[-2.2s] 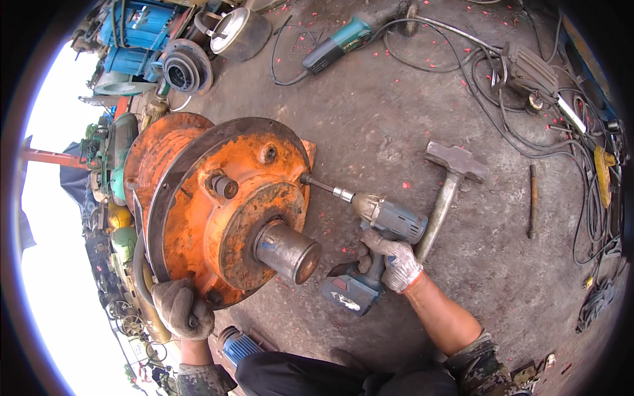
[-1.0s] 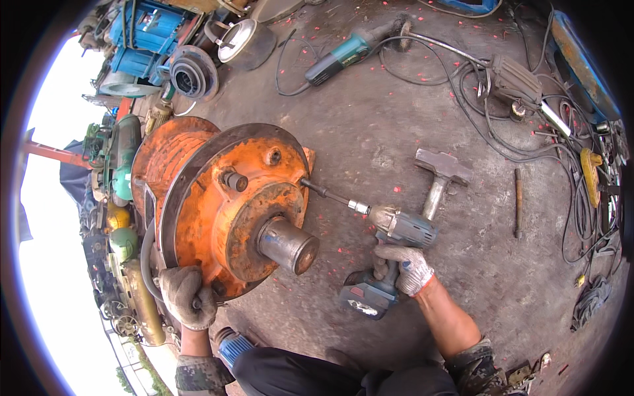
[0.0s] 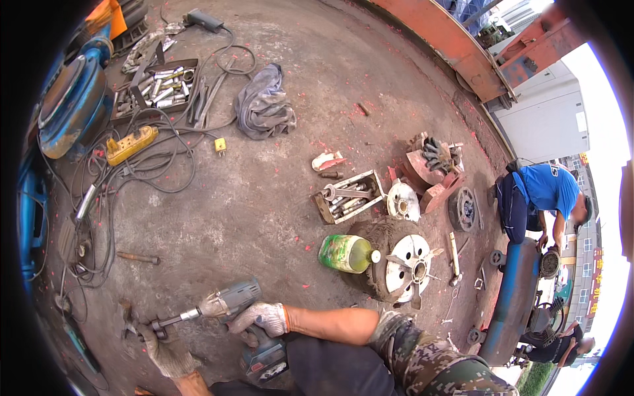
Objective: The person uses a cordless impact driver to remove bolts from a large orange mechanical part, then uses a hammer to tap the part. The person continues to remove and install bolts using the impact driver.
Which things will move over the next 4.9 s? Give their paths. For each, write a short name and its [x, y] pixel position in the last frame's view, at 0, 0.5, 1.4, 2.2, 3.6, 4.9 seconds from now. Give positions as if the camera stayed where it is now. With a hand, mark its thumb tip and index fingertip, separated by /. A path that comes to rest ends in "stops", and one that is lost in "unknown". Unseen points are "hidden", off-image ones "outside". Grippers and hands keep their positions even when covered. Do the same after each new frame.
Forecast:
cordless impact driver: [234, 302] [223, 310] [218, 282] stops
dark steel bolt: [178, 376] [196, 357] [179, 335] [192, 330] [184, 358] [186, 353]
dark steel bolt: [149, 328] [141, 329] [175, 328] [195, 322] [182, 352] [190, 345]
rusty socket-head bolt: [332, 175] [332, 175] [332, 175] hidden [204, 329] [201, 342]
left hand: [141, 330]/[138, 316] [138, 333]/[140, 316] [168, 319]/[165, 315] [174, 327]/[187, 309] [161, 355]/[178, 333] [187, 343]/[185, 331]
right hand: [233, 328]/[232, 329] [226, 336]/[227, 339] [224, 310]/[234, 307] [317, 171]/[315, 163] [211, 356]/[193, 336] [211, 352]/[197, 336]

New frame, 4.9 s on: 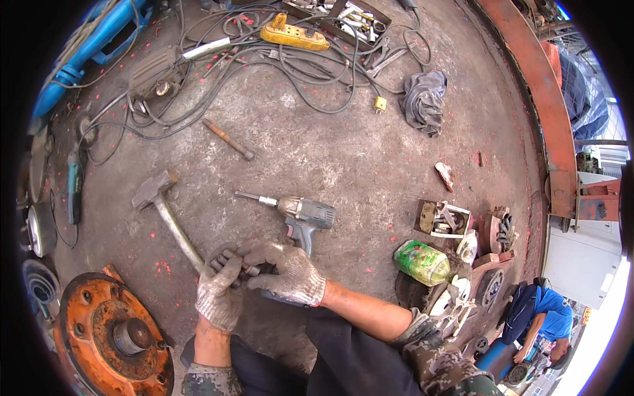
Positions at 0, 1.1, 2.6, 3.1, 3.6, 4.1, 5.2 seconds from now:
cordless impact driver: [306, 215] [312, 237] [260, 278] [181, 267] [178, 271] [165, 264] [160, 265]
dark steel bolt: [224, 271] [200, 271] [150, 315] hidden hidden hidden hidden
dark steel bolt: [232, 264] [203, 262] [157, 308] hidden hidden hidden hidden
rusty socket-head bolt: [246, 267] [193, 254] [134, 302] [114, 285] [113, 288] [107, 286] [107, 289]
left hand: [237, 262]/[237, 246] [192, 248]/[199, 249] [154, 302]/[159, 299] unknown
right hand: [256, 286]/[252, 260] [302, 276]/[300, 262] [259, 313]/[243, 291] [185, 298]/[183, 293] [187, 302]/[183, 296] [172, 295]/[174, 293] [168, 295]/[168, 292]

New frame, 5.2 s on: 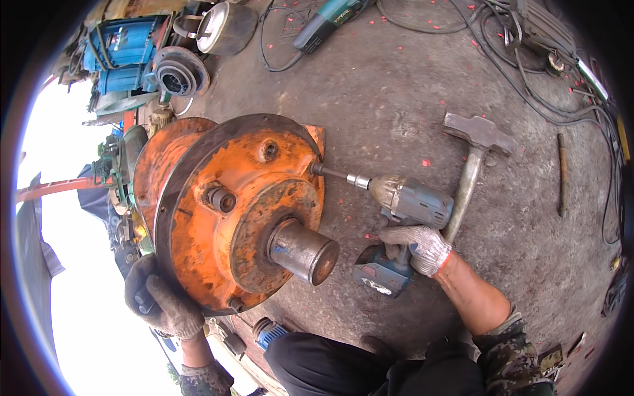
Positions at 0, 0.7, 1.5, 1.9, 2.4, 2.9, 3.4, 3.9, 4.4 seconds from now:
cordless impact driver: [410, 204] [410, 204] [454, 235] [424, 222] [422, 219] [417, 215] [399, 221] [426, 195] [509, 256]
dark steel bolt: [143, 306] [149, 301] [159, 289] [162, 281] [161, 278] [159, 278] [158, 278] [164, 273] [159, 266]
dark steel bolt: [145, 297] [146, 290] [157, 277] [158, 269] [158, 267] [156, 266] [155, 266] [160, 262] [155, 256]
rusty socket-head bolt: [316, 169] [313, 169] [208, 208] stops
left hand: [149, 282]/[138, 269] [154, 274]/[142, 264] [168, 262]/[156, 254] [166, 260]/[157, 251] [167, 259]/[155, 252] [166, 259]/[156, 252] [164, 260]/[154, 251] [166, 259]/[157, 247] [167, 255]/[149, 247]
right hand: [384, 235]/[381, 227] [384, 232]/[384, 229] [404, 274]/[404, 235] [382, 253]/[372, 216] [427, 214]/[383, 187] [417, 218]/[378, 183] [411, 213]/[357, 182] [437, 179]/[401, 144] [457, 289]/[452, 252]

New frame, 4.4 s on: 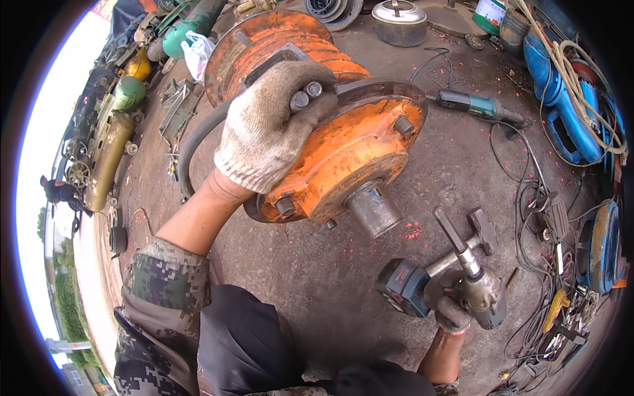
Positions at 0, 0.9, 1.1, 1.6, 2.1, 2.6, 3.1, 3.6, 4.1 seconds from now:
cordless impact driver: [479, 295] [376, 288] [372, 287] [372, 283] [372, 278] [375, 277] [385, 275] [382, 278] [387, 285]
dark steel bolt: [299, 100] [232, 291] [235, 286] [238, 284] [233, 285] [264, 292] [279, 297] [285, 298] [296, 294]
dark steel bolt: [313, 90] [242, 287] [245, 283] [249, 280] [244, 282] [273, 292] [285, 295] [293, 297] [305, 292]
left hand: [330, 106]/[329, 81] [238, 276]/[250, 271] [244, 271]/[258, 277] [246, 268]/[264, 268] [241, 269]/[258, 269] [277, 289]/[288, 285] [286, 302]/[296, 294] [298, 306]/[303, 300] [311, 301]/[318, 296]
right hand: [436, 304]/[444, 279] [350, 293]/[349, 286] [345, 293]/[344, 288] [344, 286]/[343, 286] [345, 281]/[340, 286] [347, 280]/[344, 273] [362, 292]/[361, 285] stops

